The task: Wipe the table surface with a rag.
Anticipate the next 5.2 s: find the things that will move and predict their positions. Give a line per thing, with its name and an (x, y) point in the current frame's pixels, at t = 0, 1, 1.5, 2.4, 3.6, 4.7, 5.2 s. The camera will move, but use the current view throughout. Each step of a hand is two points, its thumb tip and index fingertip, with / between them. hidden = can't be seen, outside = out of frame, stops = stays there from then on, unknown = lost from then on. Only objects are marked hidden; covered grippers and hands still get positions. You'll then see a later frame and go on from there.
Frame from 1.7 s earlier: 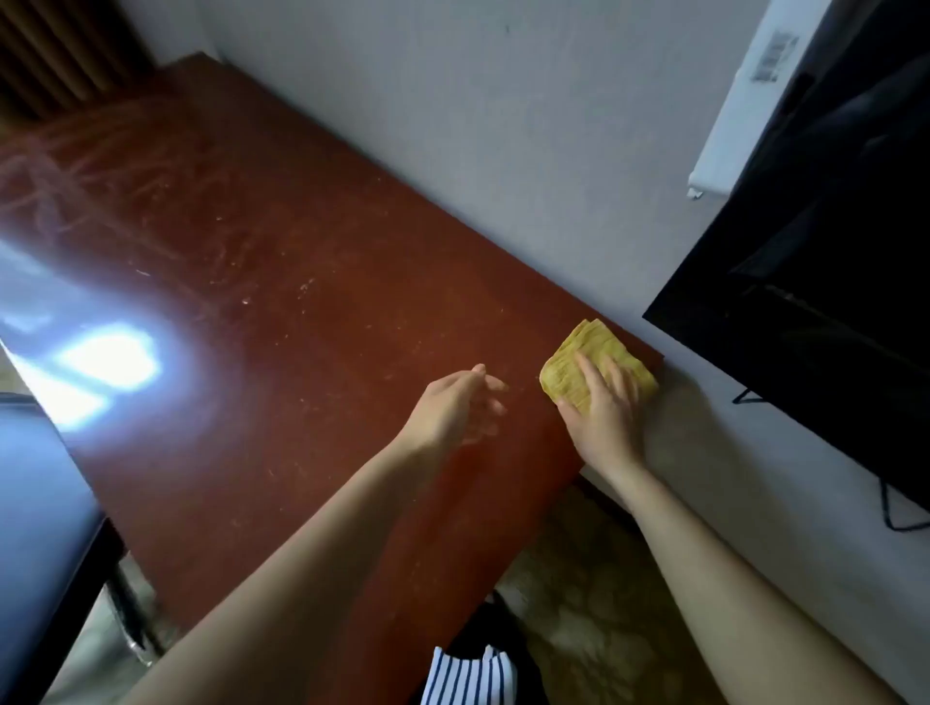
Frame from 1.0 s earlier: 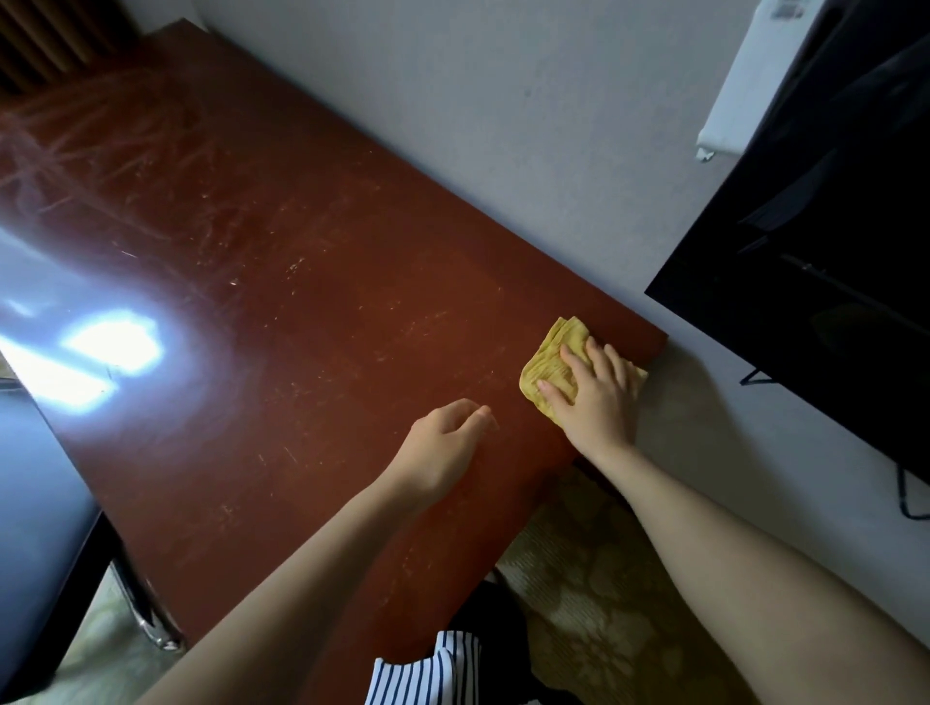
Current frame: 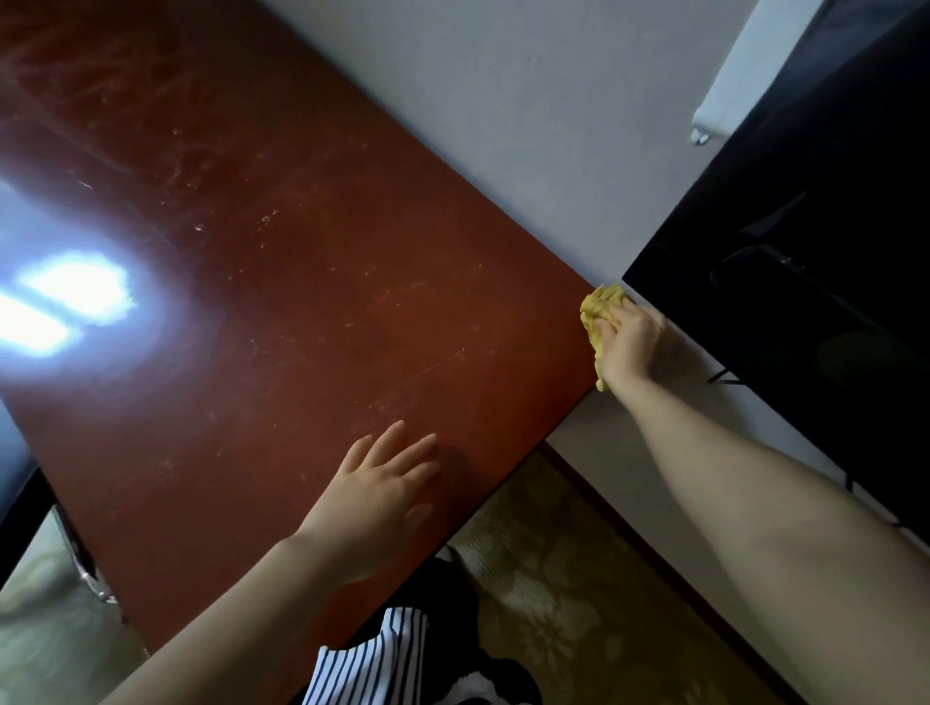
yellow rag: (604, 320) (548, 401) (511, 350) (499, 377) (337, 626) (198, 636) (337, 522)
left hand: (444, 497)/(452, 446) (435, 519)/(469, 469) (368, 594)/(373, 472) (284, 648)/(192, 523) outside/(179, 586) outside (259, 686)/(144, 622)
right hand: (605, 318)/(612, 296) (557, 419)/(543, 384) (485, 359)/(491, 331) (506, 375)/(489, 350) (351, 667)/(299, 634) (205, 686)/(167, 691) (351, 550)/(316, 549)

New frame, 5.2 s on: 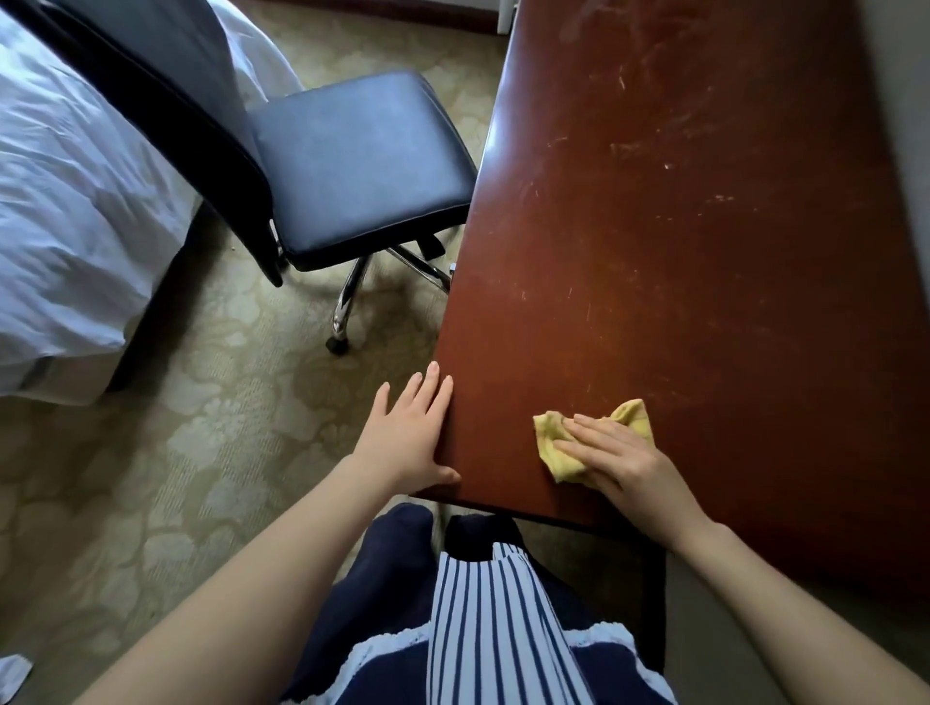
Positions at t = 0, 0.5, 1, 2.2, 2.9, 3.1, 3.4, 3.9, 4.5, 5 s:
yellow rag: (589, 440) (586, 354) (548, 477) (518, 483) (752, 483) (756, 421) (709, 383) (664, 482) (902, 526) (864, 385)
left hand: (461, 471)/(448, 367) (454, 485)/(448, 367) (428, 468)/(452, 371) (461, 430)/(459, 344) (560, 479)/(563, 355) (561, 474)/(565, 354) (566, 470)/(566, 353) (608, 422)/(584, 341) (673, 444)/(698, 335) (668, 450)/(684, 345)
right hand: (577, 466)/(559, 440) (563, 360)/(561, 327) (531, 507)/(510, 486) (501, 517)/(479, 485) (758, 491)/(766, 453) (764, 416)/(769, 386) (674, 382)/(688, 350) (627, 501)/(636, 452) (891, 525)/(920, 506) (824, 368)/(849, 347)

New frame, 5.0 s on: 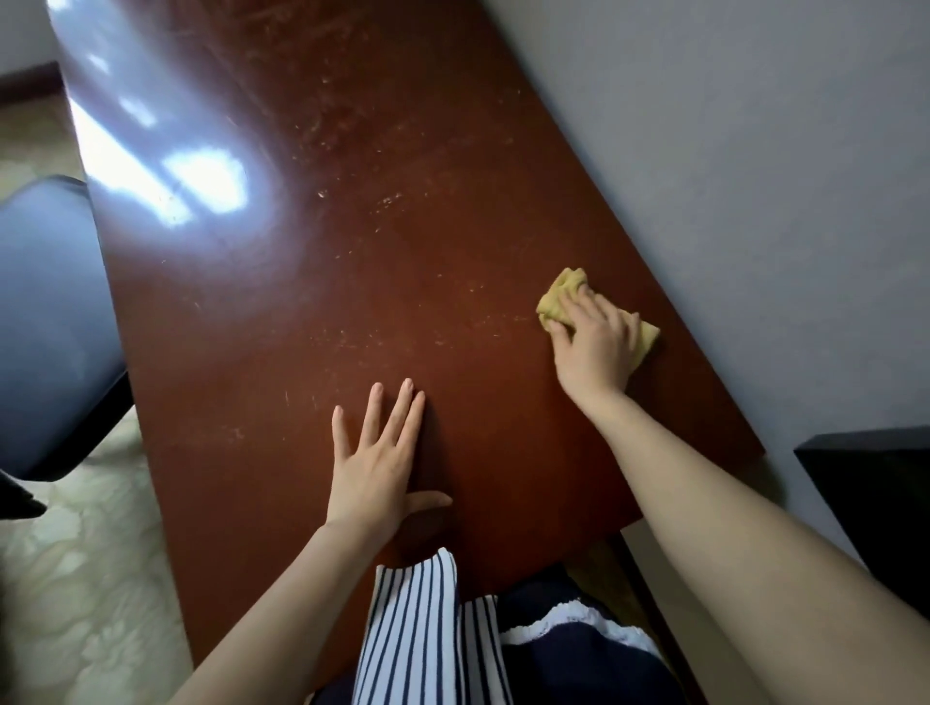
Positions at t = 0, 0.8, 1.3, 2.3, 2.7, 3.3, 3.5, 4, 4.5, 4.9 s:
yellow rag: (589, 317) (679, 429) (611, 363) (716, 411) (613, 308) (469, 424) (515, 410) (545, 273) (422, 362) (531, 369)
left hand: (456, 501)/(417, 386) (456, 494)/(423, 380) (455, 496)/(424, 381) (459, 490)/(423, 384) (395, 510)/(334, 416) (381, 521)/(345, 408) (386, 521)/(363, 407) (378, 523)/(364, 405) (375, 514)/(364, 404) (379, 488)/(371, 401)
right hand: (552, 321)/(563, 287) (658, 455)/(657, 407) (568, 368)/(581, 331) (685, 410)/(702, 380) (577, 303)/(587, 276) (451, 458)/(427, 427) (501, 437)/(478, 407) (516, 279)/(514, 247) (406, 400)/(386, 371) (518, 393)/(498, 362)

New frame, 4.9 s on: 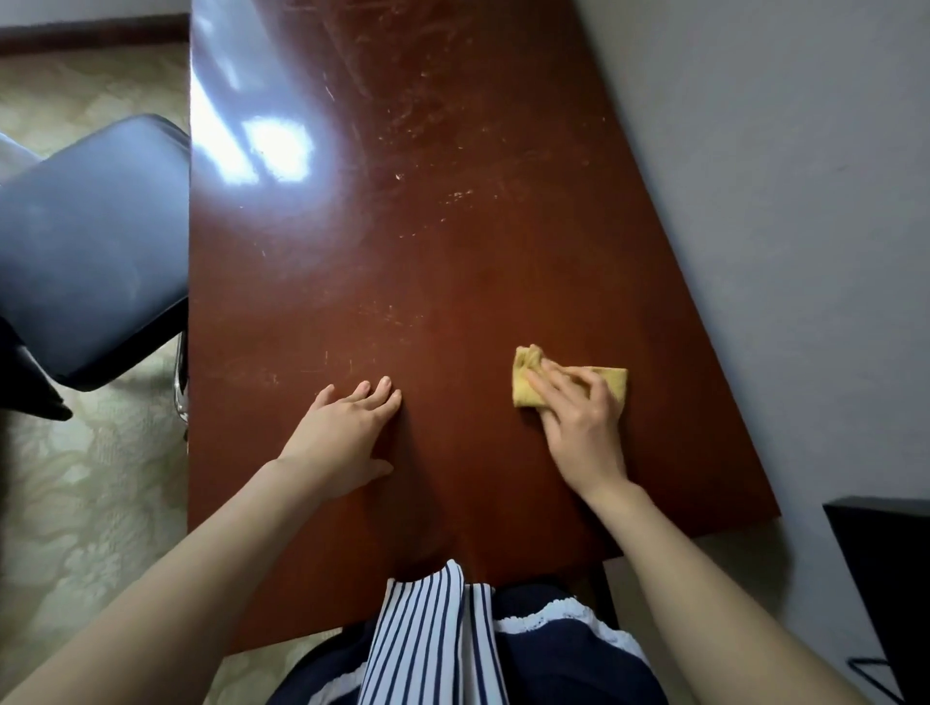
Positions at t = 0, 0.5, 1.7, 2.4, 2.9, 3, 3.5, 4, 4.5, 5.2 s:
yellow rag: (564, 382) (633, 277) (396, 472) (332, 418) (269, 310) (263, 318) (218, 458) (270, 543) (437, 387) (378, 347)
left hand: (395, 461)/(405, 378) (397, 464)/(404, 377) (256, 515)/(202, 431) (210, 494)/(200, 437) (196, 496)/(208, 440) (175, 497)/(192, 434) outside/(27, 444) (53, 507)/(122, 437) (156, 386)/(215, 335) (217, 323)/(282, 314)
right hand: (546, 402)/(533, 368) (609, 268)/(619, 244) (369, 503)/(350, 459) (315, 444)/(297, 414) (250, 327)/(229, 302) (245, 340)/(223, 314) (194, 472)/(188, 432) (251, 556)/(261, 506) (415, 375)/(438, 352) (359, 337)/(382, 309)

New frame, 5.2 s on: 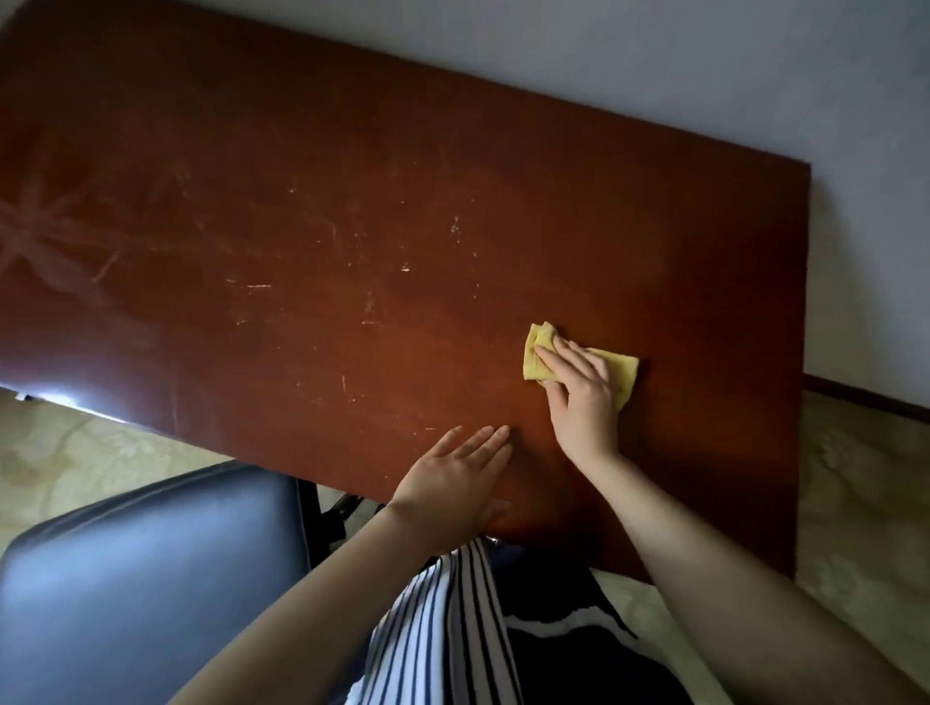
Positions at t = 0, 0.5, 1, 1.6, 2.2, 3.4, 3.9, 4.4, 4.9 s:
yellow rag: (577, 365) (592, 397) (554, 338) (562, 502) (433, 448) (431, 436) (539, 470) (541, 334) (547, 438)
left hand: (510, 493)/(517, 431) (531, 492)/(526, 424) (540, 547)/(499, 511) (468, 570)/(404, 502) (434, 578)/(363, 528) (360, 553)/(336, 473) (357, 546)/(337, 470) (380, 525)/(339, 473) (440, 482)/(373, 454)
right hand: (549, 381)/(541, 345) (594, 423)/(562, 391) (533, 355)/(517, 327) (583, 527)/(537, 542) (431, 462)/(386, 463) (435, 455)/(385, 447) (562, 487)/(511, 497) (517, 345)/(506, 314) (542, 477)/(505, 451)

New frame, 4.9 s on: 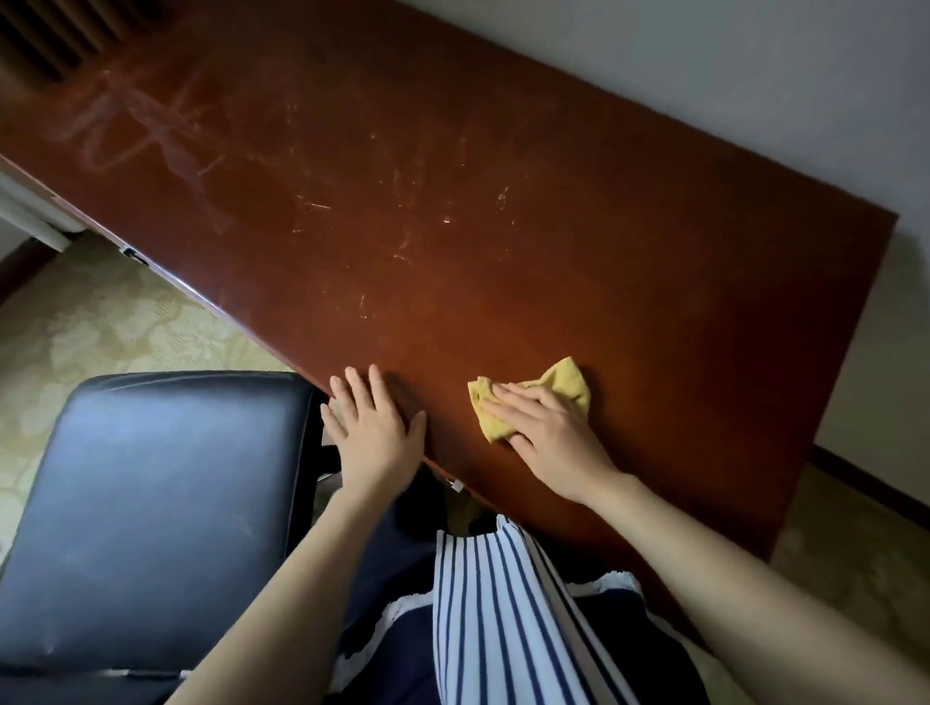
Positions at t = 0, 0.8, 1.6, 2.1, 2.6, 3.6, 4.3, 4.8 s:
yellow rag: (527, 398) (677, 324) (593, 497) (744, 393) (595, 420) (584, 238) (553, 294) (662, 213)
left hand: (417, 405)/(367, 363) (496, 407)/(467, 336) (487, 391)/(461, 340) (491, 396)/(465, 341) (499, 387)/(465, 338) (519, 337)/(458, 280) stops
right hand: (513, 434)/(485, 397) (651, 330)/(655, 302) (587, 524)/(555, 499) (718, 390)/(730, 362) (556, 431)/(558, 395) (587, 245)/(571, 221) (561, 307)/(529, 294) (664, 226)/(645, 201)

